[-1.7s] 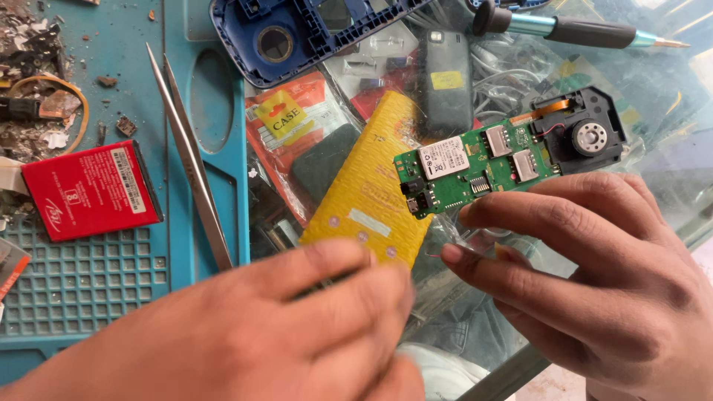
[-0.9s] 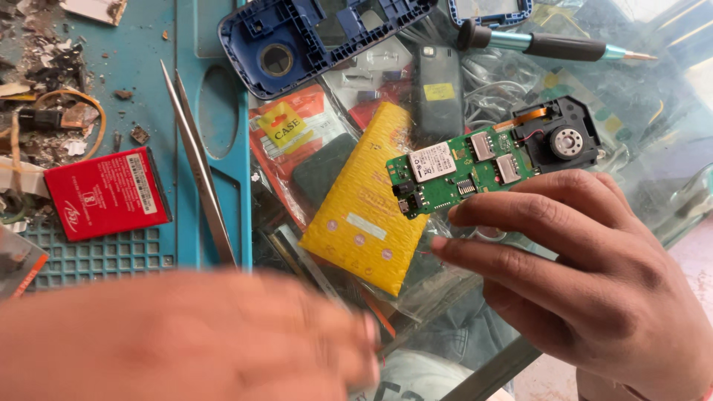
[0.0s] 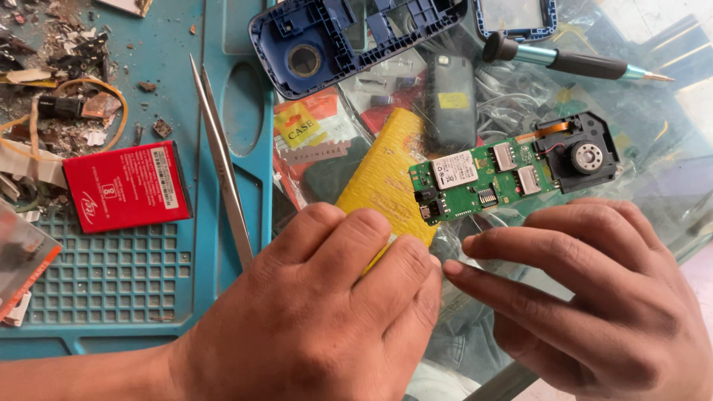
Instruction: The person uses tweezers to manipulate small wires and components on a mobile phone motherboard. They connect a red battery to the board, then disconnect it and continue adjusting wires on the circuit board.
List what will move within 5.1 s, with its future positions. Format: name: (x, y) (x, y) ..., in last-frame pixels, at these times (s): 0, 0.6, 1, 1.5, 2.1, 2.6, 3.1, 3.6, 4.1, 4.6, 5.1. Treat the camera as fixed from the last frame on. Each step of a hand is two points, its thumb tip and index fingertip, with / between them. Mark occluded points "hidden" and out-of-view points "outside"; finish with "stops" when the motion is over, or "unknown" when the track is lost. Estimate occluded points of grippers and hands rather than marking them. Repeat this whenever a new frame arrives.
left hand: (411, 310)/(425, 258) (419, 319)/(429, 276) (415, 312)/(427, 263) (408, 318)/(425, 273) (415, 344)/(440, 292) (425, 333)/(440, 289) (427, 346)/(445, 315) (423, 332)/(441, 292) (428, 351)/(444, 319) (448, 346)/(442, 295) (464, 314)/(449, 292)
right hand: (501, 319)/(464, 265) (499, 337)/(465, 288) (486, 329)/(463, 286) (479, 319)/(456, 283) (472, 314)/(476, 278) (465, 305)/(473, 273) (472, 324)/(477, 299) (469, 310)/(481, 287) (467, 319)/(467, 286) (488, 302)/(496, 271) (484, 301)/(485, 274)

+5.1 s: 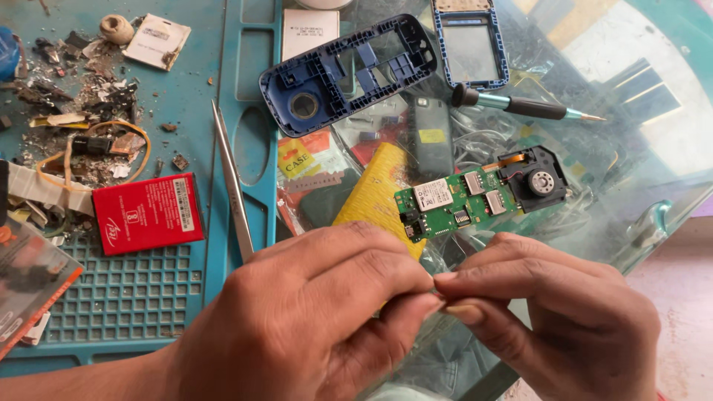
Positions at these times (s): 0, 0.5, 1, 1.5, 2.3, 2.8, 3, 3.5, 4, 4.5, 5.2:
tiny component with thin wires: hidden hidden hidden hidden hidden (459, 301) (454, 291) (448, 282) (437, 270) stops
left hand: (430, 308)/(415, 288) (412, 296)/(406, 281) (400, 294)/(397, 274) (421, 323)/(446, 289) (441, 320)/(453, 314) (437, 307)/(442, 283) (445, 293)/(436, 269) (436, 292)/(426, 277) (421, 280)/(414, 272) stops
right hand: (457, 307)/(455, 282) (438, 301)/(445, 266) (449, 294)/(447, 275) (455, 308)/(454, 286) (456, 334)/(461, 291) (452, 324)/(464, 290) (455, 313)/(464, 279) (449, 296)/(463, 275) (440, 303)/(456, 273) (438, 289)/(452, 268) (438, 280)/(452, 256)

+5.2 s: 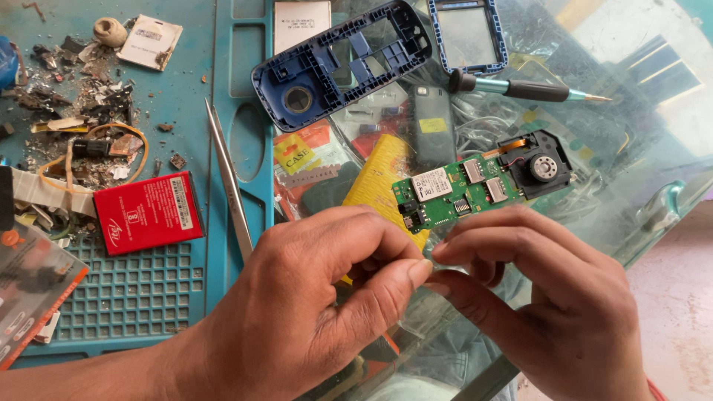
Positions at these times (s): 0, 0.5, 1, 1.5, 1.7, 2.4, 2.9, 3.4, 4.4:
left hand: (416, 275)/(409, 271) (420, 282)/(407, 281) (423, 279)/(416, 278) (405, 307)/(420, 298) (404, 312)/(414, 296) (385, 330)/(412, 292) (380, 318)/(396, 277) (375, 326)/(398, 288) (362, 327)/(397, 275)
right hand: (438, 276)/(451, 250) (441, 280)/(452, 253) (445, 283)/(459, 258) (458, 310)/(458, 288) (442, 313)/(448, 291) (462, 361)/(472, 300) (467, 393)/(446, 290) (446, 394)/(433, 286) (452, 397)/(429, 283)

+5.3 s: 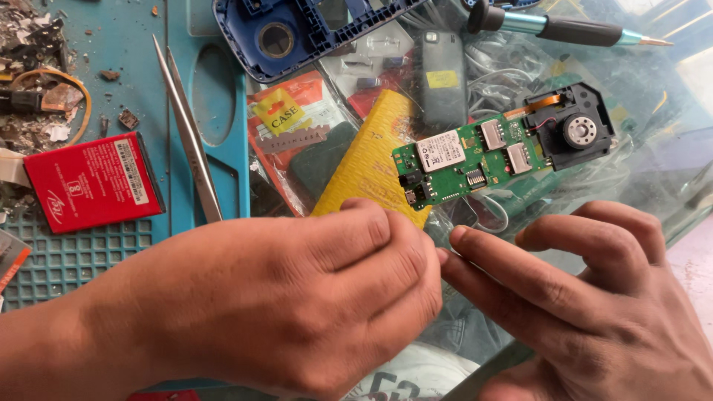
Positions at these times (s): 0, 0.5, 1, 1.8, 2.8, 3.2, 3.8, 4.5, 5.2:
metal tweezers: (192, 147) (192, 147) (192, 147) (192, 147) (192, 147) (192, 147) (192, 147) (192, 147) (194, 176)
left hand: (363, 271)/(401, 243) (355, 306)/(397, 252) (354, 308)/(403, 261) (366, 322)/(405, 268) (364, 309)/(403, 257) (373, 313)/(408, 266) (367, 326)/(400, 278) (359, 314)/(393, 248) (153, 152)/(151, 138)
right hand: outside/(454, 263) (453, 368)/(453, 260) (446, 371)/(436, 268) (446, 381)/(440, 267) (448, 390)/(447, 269) (444, 368)/(449, 255) (462, 307)/(437, 260) (452, 316)/(440, 263) (446, 319)/(420, 254)

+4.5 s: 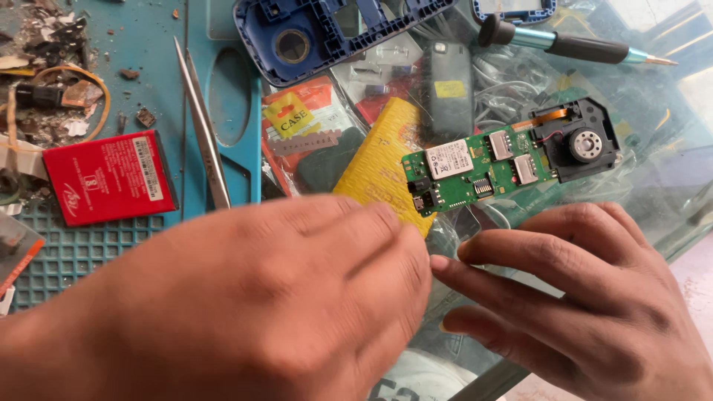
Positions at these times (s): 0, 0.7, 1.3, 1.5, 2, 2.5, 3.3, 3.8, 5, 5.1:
metal tweezers: (207, 149) (205, 168) (428, 261) (343, 170) (254, 298) (258, 329) (254, 320) (461, 294) (449, 296) (449, 296)
left hand: (369, 313)/(406, 248) (166, 143)/(165, 129) (335, 288)/(337, 247) (385, 289)/(405, 230) (358, 293)/(391, 242) (357, 321)/(395, 270) (345, 310)/(376, 271) (418, 342)/(434, 298) (416, 360)/(425, 303) (416, 360)/(425, 305)
right hand: (459, 319)/(451, 264) (453, 321)/(430, 255) (456, 319)/(441, 261) (458, 323)/(440, 259) (454, 324)/(434, 258) (456, 320)/(437, 258) (449, 334)/(439, 247) (450, 330)/(457, 267) (456, 319)/(463, 272) (455, 322)/(461, 272)

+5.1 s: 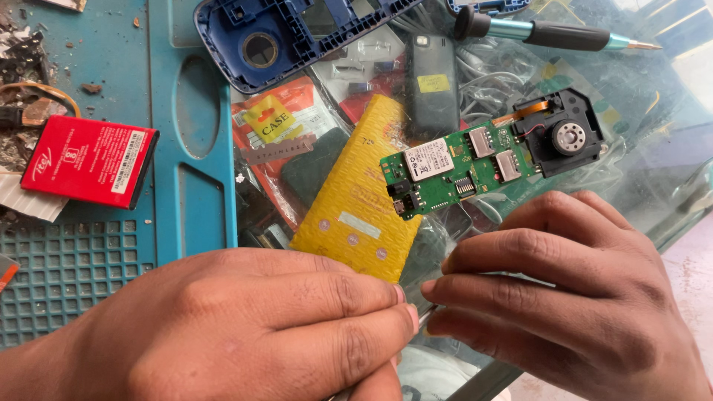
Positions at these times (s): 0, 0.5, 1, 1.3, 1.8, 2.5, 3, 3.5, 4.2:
metal tweezers: (424, 315) (425, 312) (425, 313) (423, 312) (421, 313) (387, 257) (324, 340) hidden hidden
green phone motherboard: (491, 155) (491, 155) (491, 155) (491, 155) (491, 155) (491, 155) (490, 170) stops
left hand: (394, 385)/(401, 325) outside/(400, 330) outside/(399, 332) outside/(399, 332) outside/(397, 333) (354, 319)/(335, 303) (343, 321)/(333, 305) (356, 337)/(348, 305) (363, 322)/(372, 289)
right hand: (442, 333)/(443, 283) (447, 330)/(439, 284) (464, 331)/(440, 280) (481, 320)/(442, 279) (463, 314)/(439, 275) (475, 282)/(476, 231) (453, 238)/(448, 136) (452, 227)/(437, 136) (447, 228)/(442, 134)

